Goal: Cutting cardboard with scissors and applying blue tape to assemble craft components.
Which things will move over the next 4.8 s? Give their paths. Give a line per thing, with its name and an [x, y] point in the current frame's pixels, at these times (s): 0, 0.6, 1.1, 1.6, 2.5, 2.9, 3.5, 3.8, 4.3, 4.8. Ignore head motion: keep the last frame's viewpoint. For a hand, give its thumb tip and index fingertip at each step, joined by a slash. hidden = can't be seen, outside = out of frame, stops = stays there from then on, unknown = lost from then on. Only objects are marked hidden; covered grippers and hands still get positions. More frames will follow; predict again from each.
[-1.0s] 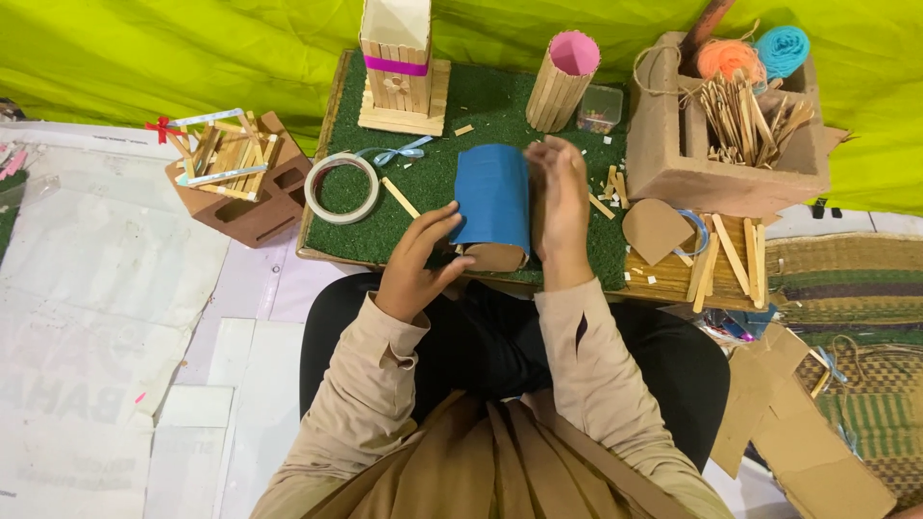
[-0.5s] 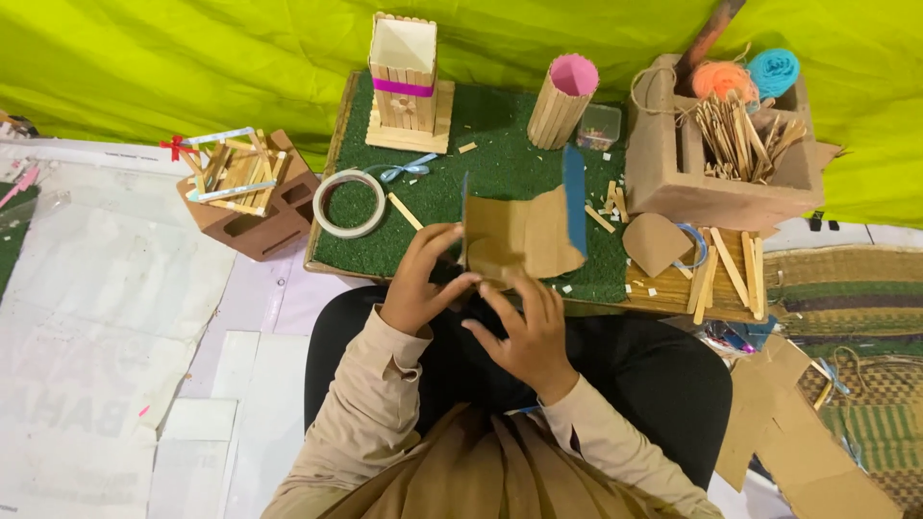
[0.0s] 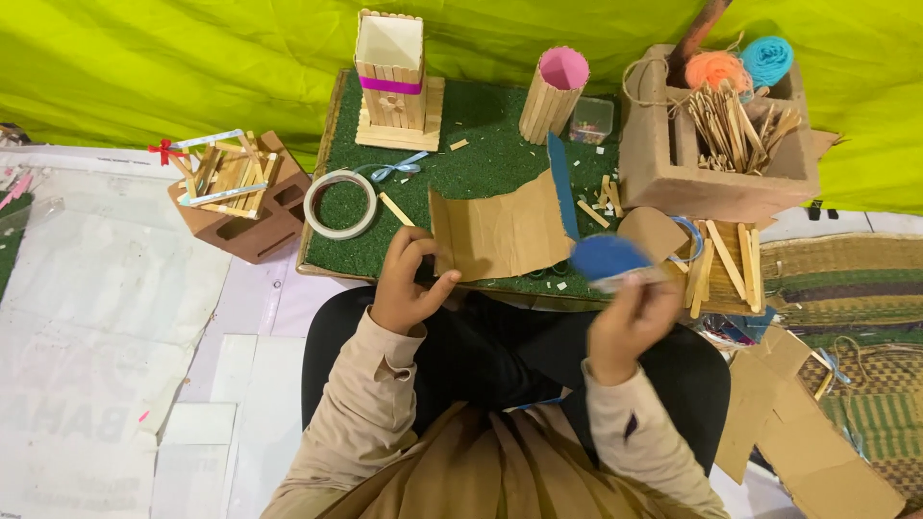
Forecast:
blue and brown cardboard strip: [502, 234] [503, 230] [503, 283] [513, 249] [574, 224] [521, 188] [495, 191] [496, 189] [474, 200] [474, 201]
rounded blue cardboard cutout: [614, 264] [627, 241] [631, 235] stops
left hand: [459, 271]/[443, 255] [441, 273]/[434, 254] [361, 263]/[356, 243] [391, 238]/[400, 250] [457, 305]/[445, 295] [449, 294]/[447, 300] [461, 298]/[442, 263] [449, 316]/[431, 278] [441, 306]/[434, 271] [446, 276]/[440, 252]
right hand: [626, 277]/[637, 271] [628, 249]/[644, 232] [587, 266]/[625, 232] [592, 244]/[606, 201] [658, 227]/[607, 192] [552, 199]/[561, 165] [515, 208]/[528, 160] [521, 135]/[538, 84] [484, 140]/[504, 103] [488, 141]/[525, 102]

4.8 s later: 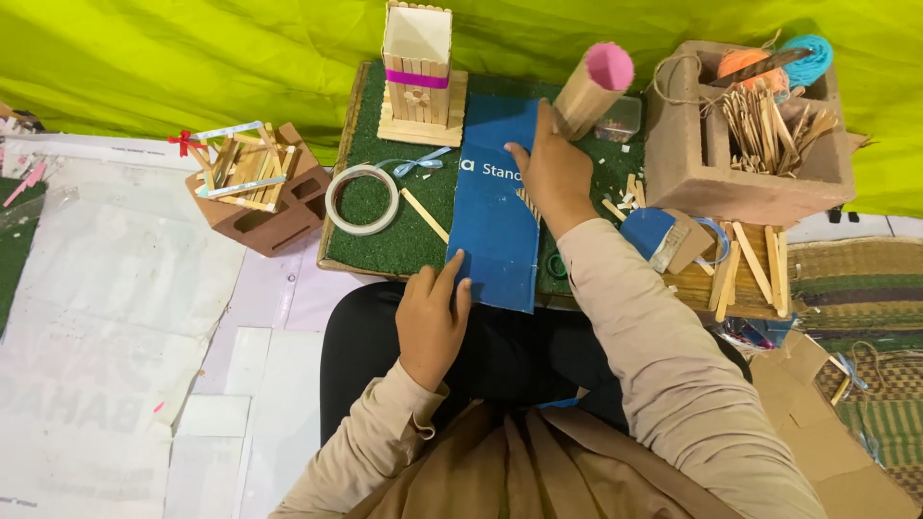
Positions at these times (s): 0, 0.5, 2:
blue and brown cardboard strip: [496, 202] [503, 182] [503, 184]
left hand: [468, 278]/[462, 254] [502, 269]/[468, 238] [475, 277]/[469, 230]
right hand: [511, 140]/[550, 102] [518, 131]/[538, 107] [492, 243]/[494, 204]

